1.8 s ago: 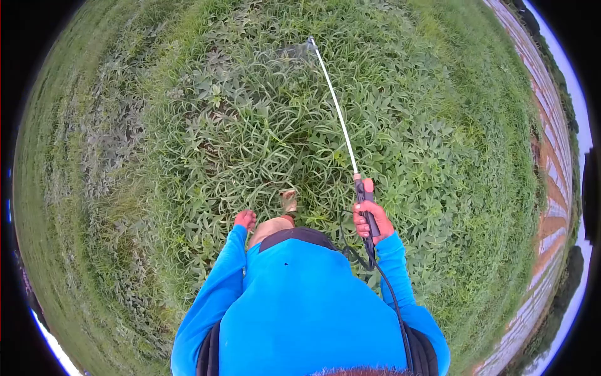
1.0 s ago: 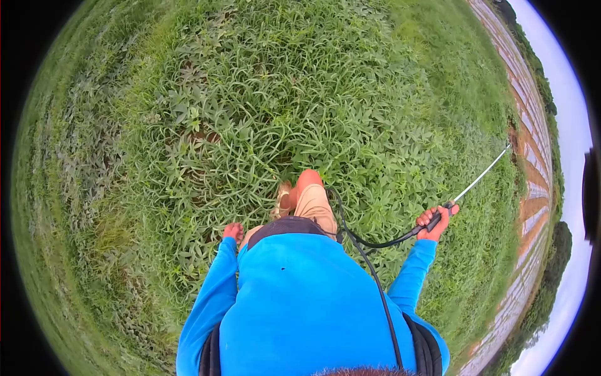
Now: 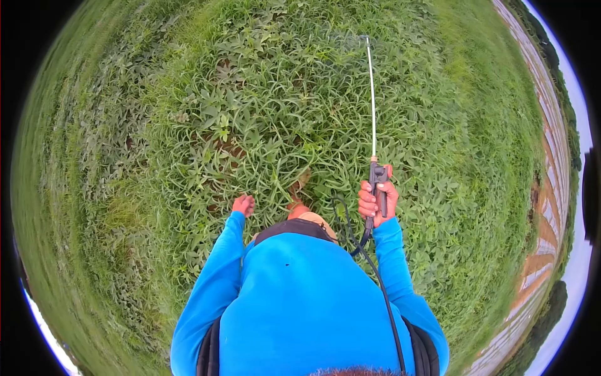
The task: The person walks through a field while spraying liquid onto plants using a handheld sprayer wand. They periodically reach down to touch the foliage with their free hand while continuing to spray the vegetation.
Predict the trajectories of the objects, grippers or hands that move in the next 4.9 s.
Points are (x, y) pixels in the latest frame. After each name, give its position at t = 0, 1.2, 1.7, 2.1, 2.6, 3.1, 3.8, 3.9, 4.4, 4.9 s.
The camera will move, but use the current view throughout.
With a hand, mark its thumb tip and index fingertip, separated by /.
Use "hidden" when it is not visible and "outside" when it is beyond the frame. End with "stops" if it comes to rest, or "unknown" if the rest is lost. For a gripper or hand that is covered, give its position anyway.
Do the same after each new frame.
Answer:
sprayer wand with black handle: (374, 132) (290, 35) (416, 57) (470, 100) (444, 42) outside (265, 21) (267, 22) (309, 30) (310, 39)
left hand: (250, 196)/(253, 201) (245, 164)/(246, 170) (247, 142)/(247, 147) (268, 111)/(269, 117) (289, 67)/(290, 71) (242, 0)/(245, 5) (156, 75)/(162, 75) (163, 78)/(170, 77) (219, 60)/(231, 59) (231, 78)/(237, 79)
right hand: (383, 184)/(374, 189) (311, 80)/(307, 86) (410, 87)/(404, 91) (449, 114)/(445, 117) (430, 61)/(428, 65) (353, 21)/(355, 24) (340, 8)/(338, 4) (343, 8)/(341, 2) (384, 22)/(382, 13) (386, 20)/(381, 12)

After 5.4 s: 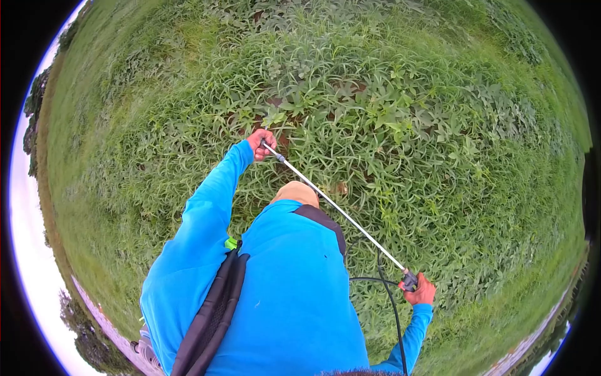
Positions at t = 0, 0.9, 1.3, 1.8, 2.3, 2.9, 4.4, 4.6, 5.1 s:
sprayer wand with black handle: (340, 210) (420, 265) (434, 303) (420, 370) (441, 346) (515, 255) (542, 275) (540, 286) (556, 254)
left hand: (270, 137)/(270, 144) (341, 160)/(333, 169) (369, 167)/(361, 172) (370, 158)/(363, 163) (382, 158)/(374, 163) (439, 166)/(431, 168) (510, 166)/(507, 169) (502, 164)/(497, 166) (508, 166)/(504, 167)
right hand: (404, 285)/(418, 283) (360, 320)/(364, 326) (362, 323)/(366, 320) (402, 357)/(404, 351) (419, 341)/(419, 334) (491, 279)/(488, 272) (535, 264)/(534, 263) (535, 274)/(533, 272) (547, 256)/(545, 252)

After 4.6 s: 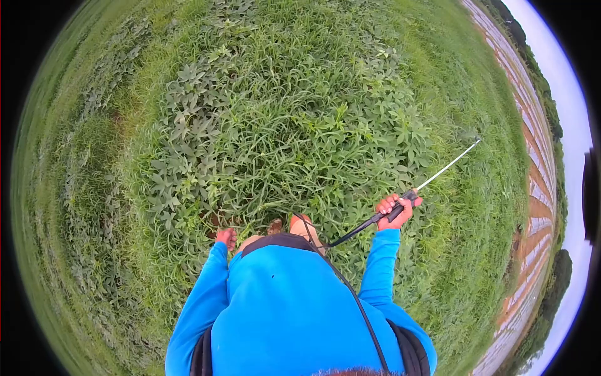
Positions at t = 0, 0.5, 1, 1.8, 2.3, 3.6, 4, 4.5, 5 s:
sprayer wand with black handle: (434, 177) (385, 127) (242, 75) (402, 45) (422, 56) outside outside (379, 8) outside
left hand: (232, 227)/(235, 234) (232, 219)/(236, 226) (232, 206)/(235, 212) (247, 120)/(248, 129) (244, 113)/(245, 121) (249, 72)/(251, 80) (247, 99)/(247, 108) (255, 82)/(256, 91) (253, 49)/(255, 55)
right hand: (403, 198)/(398, 200) (373, 187)/(366, 186) (294, 135)/(288, 137) (380, 65)/(378, 68) (392, 73)/(392, 76) (281, 17)/(279, 18) (319, 24)/(319, 26) (364, 27)/(366, 31) outside

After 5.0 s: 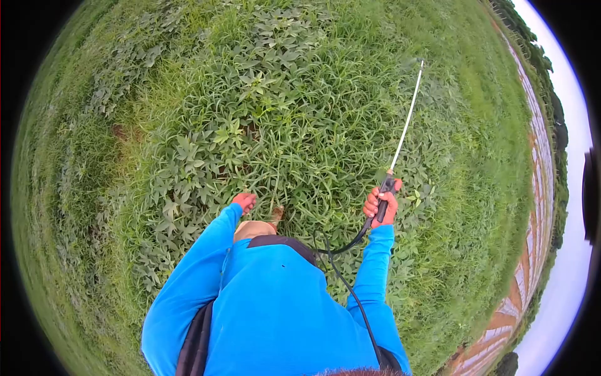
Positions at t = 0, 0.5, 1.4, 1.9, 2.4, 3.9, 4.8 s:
sprayer wand with black handle: (401, 143) (319, 52) (454, 92) (481, 104) (428, 40) (434, 12) (453, 21)
left hand: (255, 195)/(255, 202) (241, 197)/(243, 204) (272, 138)/(271, 146) (295, 92)/(294, 100) (285, 89)/(281, 96) (330, 38)/(329, 43) (342, 11)/(341, 16)
right hand: (383, 194)/(379, 195) (339, 109)/(331, 112) (438, 107)/(436, 113) (465, 112)/(463, 116) (428, 64)/(424, 65) (435, 25)/(434, 27) (448, 30)/(447, 31)

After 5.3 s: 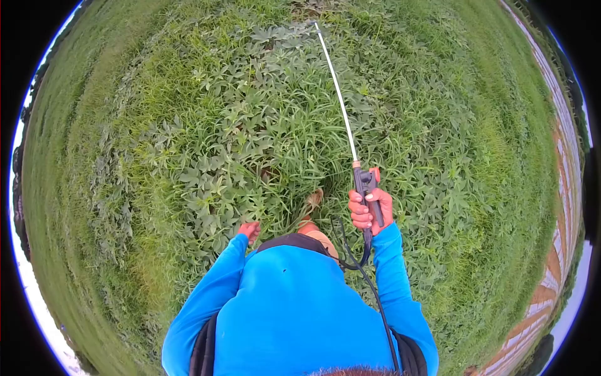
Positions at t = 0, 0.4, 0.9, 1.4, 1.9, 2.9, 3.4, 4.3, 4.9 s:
sprayer wand with black handle: (348, 129) (266, 57) (350, 55) (461, 93) (479, 73) outside outside (474, 26) outside
left hand: (257, 221)/(259, 229) (250, 193)/(253, 202) (254, 164)/(257, 173) (282, 147)/(280, 149) (313, 89)/(313, 96) (303, 64)/(303, 72) (308, 50)/(308, 58) (326, 24)/(325, 30) (322, 11)/(321, 18)
right hand: (371, 195)/(363, 198) (302, 116)/(298, 122) (351, 107)/(356, 114) (441, 127)/(441, 134) (468, 93)/(465, 98) outside outside (463, 35)/(463, 40) outside

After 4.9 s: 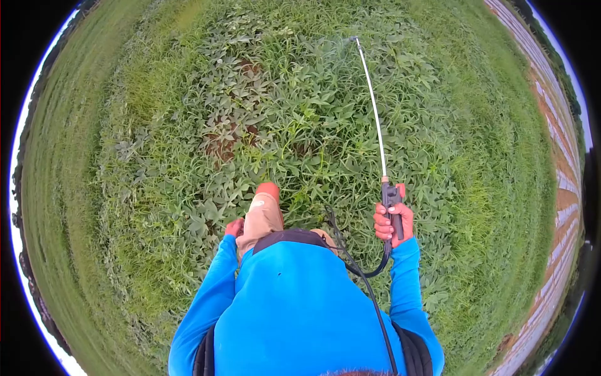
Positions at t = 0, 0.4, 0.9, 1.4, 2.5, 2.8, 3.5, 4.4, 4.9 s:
sprayer wand with black handle: (380, 141) (268, 122) (244, 65) (371, 45) (343, 14) (288, 6) outside outside outside
left hand: (240, 217)/(244, 222) (249, 211)/(247, 210) (253, 152)/(256, 161) (260, 149)/(263, 157) (248, 115)/(252, 123) (247, 124)/(252, 132) (244, 92)/(247, 99) (245, 35)/(247, 41) (248, 31)/(249, 38)
right hand: (393, 209)/(387, 213) (323, 182)/(320, 186) (292, 108)/(290, 113) (376, 85)/(376, 89) (356, 39)/(353, 43) (317, 27)/(313, 33) (278, 8)/(278, 11) outside/(383, 4) outside

